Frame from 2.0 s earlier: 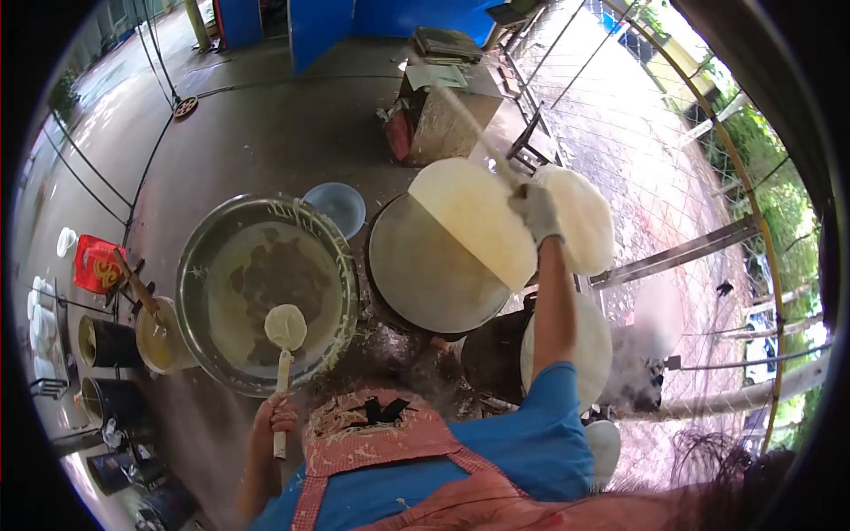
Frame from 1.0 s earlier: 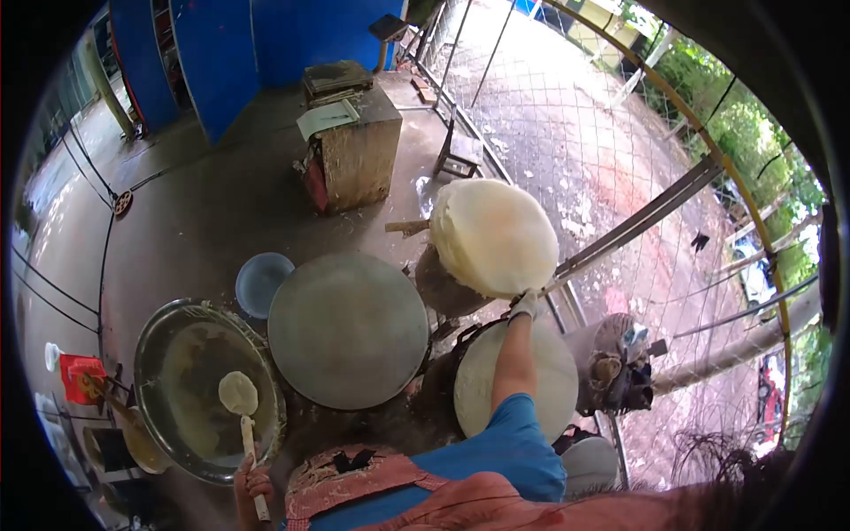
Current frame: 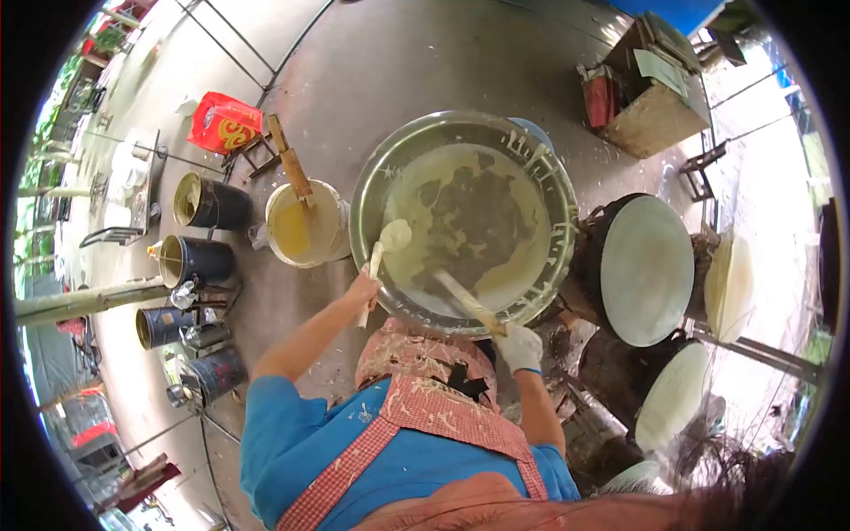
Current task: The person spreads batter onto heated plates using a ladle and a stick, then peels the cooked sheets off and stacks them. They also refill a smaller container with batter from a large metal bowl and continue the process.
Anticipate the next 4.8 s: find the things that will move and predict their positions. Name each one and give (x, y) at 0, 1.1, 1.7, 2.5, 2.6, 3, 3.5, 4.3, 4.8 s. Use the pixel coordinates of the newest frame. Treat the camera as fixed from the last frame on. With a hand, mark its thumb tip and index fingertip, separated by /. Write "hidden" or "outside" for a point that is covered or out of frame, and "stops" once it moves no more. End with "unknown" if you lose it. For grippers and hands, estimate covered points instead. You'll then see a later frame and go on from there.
metal ladle with long handle: (379, 255) (401, 235) (294, 207) (543, 333) (578, 339) (546, 494) outside (642, 498) (650, 472)
flat wooden spreading stick: (469, 301) (431, 278) (541, 232) (507, 404) (533, 425) (491, 500) outside (600, 517) (604, 530)
left hand: (385, 289)/(387, 286) (404, 258)/(399, 256) (301, 288)/(300, 225) (513, 320)/(499, 332) (519, 339)/(511, 340) (545, 480)/(541, 489) outside (640, 486)/(644, 487) (642, 465)/(652, 465)
right hand: (495, 335)/(505, 333) (438, 318)/(449, 324) (539, 367)/(556, 356) (475, 443)/(486, 440) (476, 466)/(487, 462) (442, 507)/(442, 505) outside (580, 520)/(579, 518) (602, 520)/(598, 518)

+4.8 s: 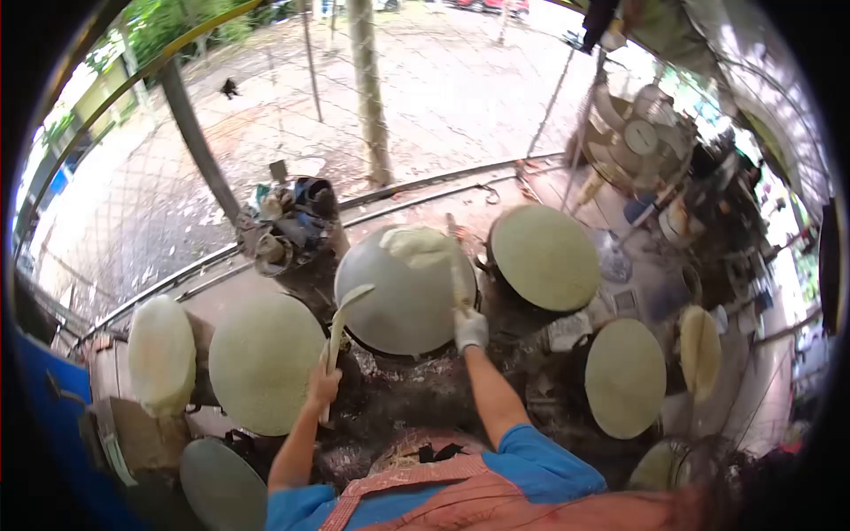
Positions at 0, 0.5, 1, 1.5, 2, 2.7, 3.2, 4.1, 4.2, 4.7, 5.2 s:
metal ladle with long handle: (337, 327) (331, 361) (344, 421) (371, 447) (372, 450) (375, 475) (343, 480) (345, 484) (353, 476) (374, 460) (339, 454)
flat wooden spreading stick: (457, 269) (403, 281) (446, 265) (392, 277) (419, 304) (378, 302) (416, 376) (445, 361) (469, 314) (459, 254) (417, 316)
left hand: (337, 367)/(328, 339) (346, 410)/(327, 386) (369, 450)/(347, 433) (384, 479)/(368, 464) (391, 497)/(394, 486) (395, 507)/(392, 497) (353, 506)/(347, 520) (363, 522)/(355, 510) (374, 516)/(363, 495) (392, 485)/(383, 471) (350, 478)/(343, 491)
right hand: (443, 303)/(448, 299) (435, 321)/(436, 315) (468, 284)/(463, 281) (439, 288)/(434, 289) (477, 308)/(469, 305) (440, 287)/(434, 287) (443, 403)/(444, 392) (461, 386)/(465, 382) (475, 350)/(478, 350) (483, 296)/(480, 298) (447, 362)/(449, 358)

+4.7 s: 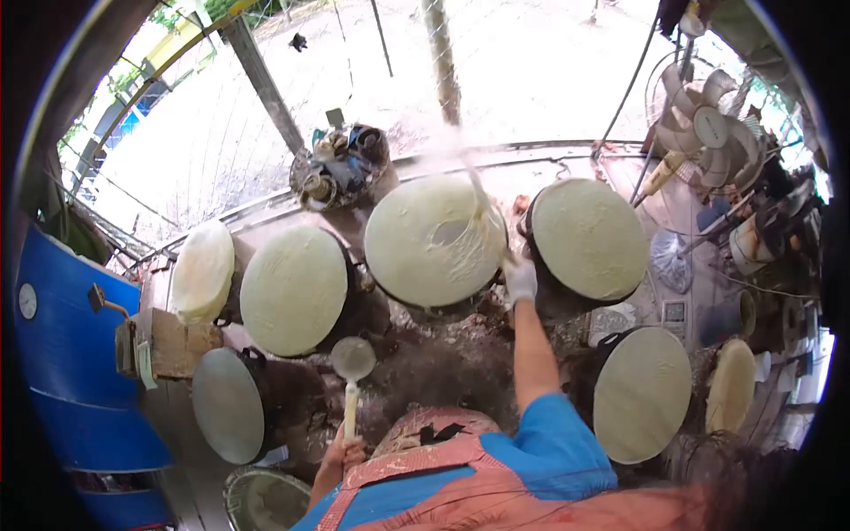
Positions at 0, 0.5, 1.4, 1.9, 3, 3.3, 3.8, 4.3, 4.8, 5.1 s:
metal ladle with long handle: (351, 396) (324, 382) (371, 286) (393, 347) (500, 459) (509, 461) (528, 482) (470, 502) outside outside
flat wooden spreading stick: (486, 212) (439, 269) (473, 299) (452, 315) (691, 495) (782, 415) (754, 454) (613, 513) (336, 482) (303, 502)
thin round cooked sheet: (617, 524) (617, 524) (617, 524) (617, 524) outside (715, 512) (742, 397) hidden hidden hidden
left hand: (358, 424)/(355, 409) (326, 408)/(316, 418) (391, 311)/(381, 300) (390, 374)/(387, 371) (476, 470)/(462, 470) (487, 475)/(473, 479) (565, 474)/(564, 477) (475, 509)/(479, 507) outside outside
right hand: (502, 260)/(502, 263) (458, 322)/(462, 319) (482, 336)/(491, 340) (461, 396)/(476, 389) outside unknown

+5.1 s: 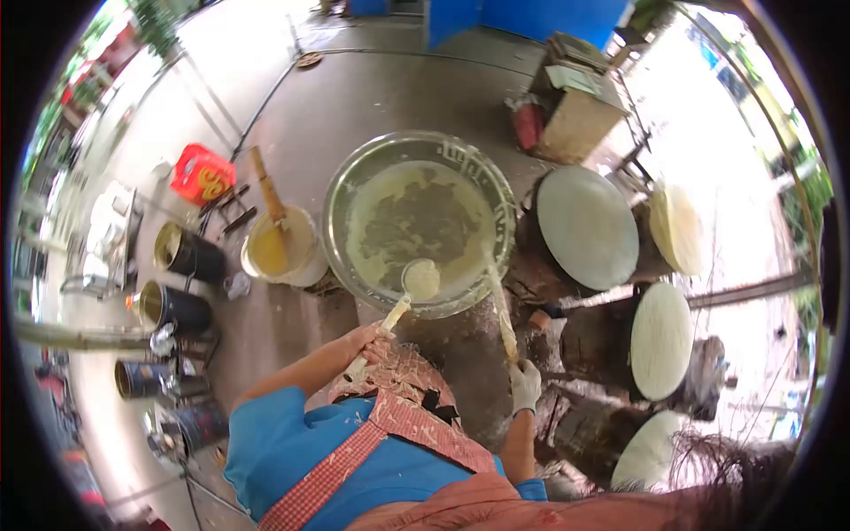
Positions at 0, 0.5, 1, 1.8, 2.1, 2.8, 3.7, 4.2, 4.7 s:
metal ladle with long handle: (400, 308) (326, 317) (251, 340) (232, 386) (204, 416) (173, 430) (130, 336) (178, 326) (216, 329)
flat wooden spreading stick: (501, 305) (504, 277) (507, 248) hidden hidden hidden hidden (127, 316) (202, 345)
large metal bowl: (418, 224) (412, 222) (404, 211) (367, 166) (260, 165) (146, 268) (144, 250) stops
left hand: (393, 337)/(393, 324) (323, 333)/(319, 329) (259, 354)/(257, 360) (245, 396)/(240, 393) (215, 423)/(213, 419) (182, 433)/(185, 438) (125, 349)/(131, 348) (153, 379)/(159, 376) (192, 371)/(198, 371)
right hand: (509, 363)/(515, 365) (461, 311)/(462, 312) (461, 281)/(464, 277) (307, 105)/(313, 107) (143, 108)/(155, 106) (94, 230)/(97, 232) (151, 266)/(157, 263) (138, 312)/(146, 310) (212, 250)/(213, 251)

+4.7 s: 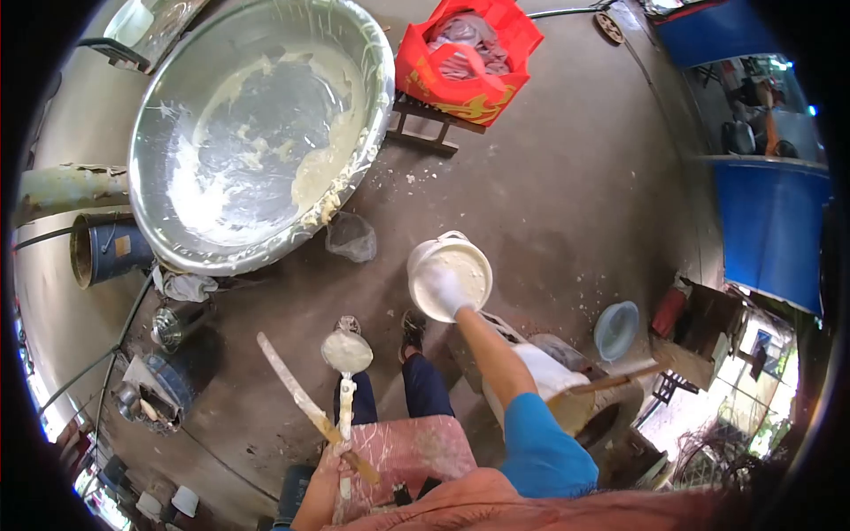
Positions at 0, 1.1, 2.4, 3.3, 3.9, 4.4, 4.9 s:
metal ladle with long handle: (347, 394) (330, 410) outside (584, 530) (592, 512) (620, 490) (609, 494)
flat wooden spreading stick: (311, 409) (296, 430) outside outside outside (612, 504) (625, 499)
white plastic batter bucket: (449, 277) (452, 282) outside (618, 455) (612, 446) stops
left hand: (322, 488)/(321, 477) (327, 467)/(333, 468) outside outside outside (601, 520)/(591, 528) (602, 502)/(603, 496)
right hand: (423, 280)/(418, 275) (439, 293)/(442, 299) outside (631, 492)/(628, 487) (626, 482)/(623, 474) (593, 509)/(600, 493) (597, 523)/(609, 511)

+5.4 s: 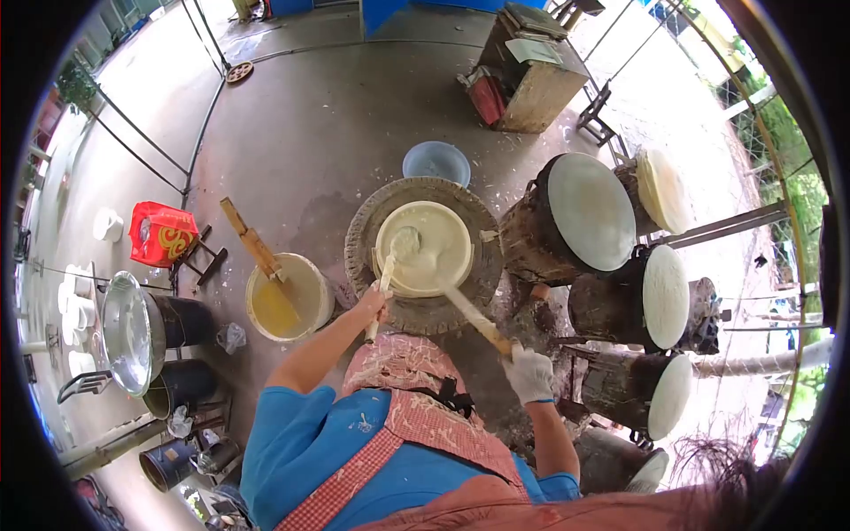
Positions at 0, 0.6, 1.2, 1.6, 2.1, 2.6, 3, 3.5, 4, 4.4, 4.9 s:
metal ladle with long handle: (388, 272) (404, 271) outside (514, 231) (568, 479) outside outside outside outside outside (527, 503)
flat wooden spreading stick: (471, 313) (461, 329) (647, 144) (536, 326) (508, 498) outside outside outside outside outside outside
left hand: (392, 295)/(388, 284) (406, 276)/(395, 286) (479, 13)/outside (475, 263)/(447, 276) (563, 472)/(563, 470) outside outside outside (518, 522)/outside (523, 521)/(527, 522) (517, 501)/(519, 496)
right hand: (508, 358)/(521, 343) (478, 376)/(491, 365) (628, 270)/(634, 258) (529, 395)/(532, 388) (457, 524)/(457, 521) outside outside outside outside outside outside

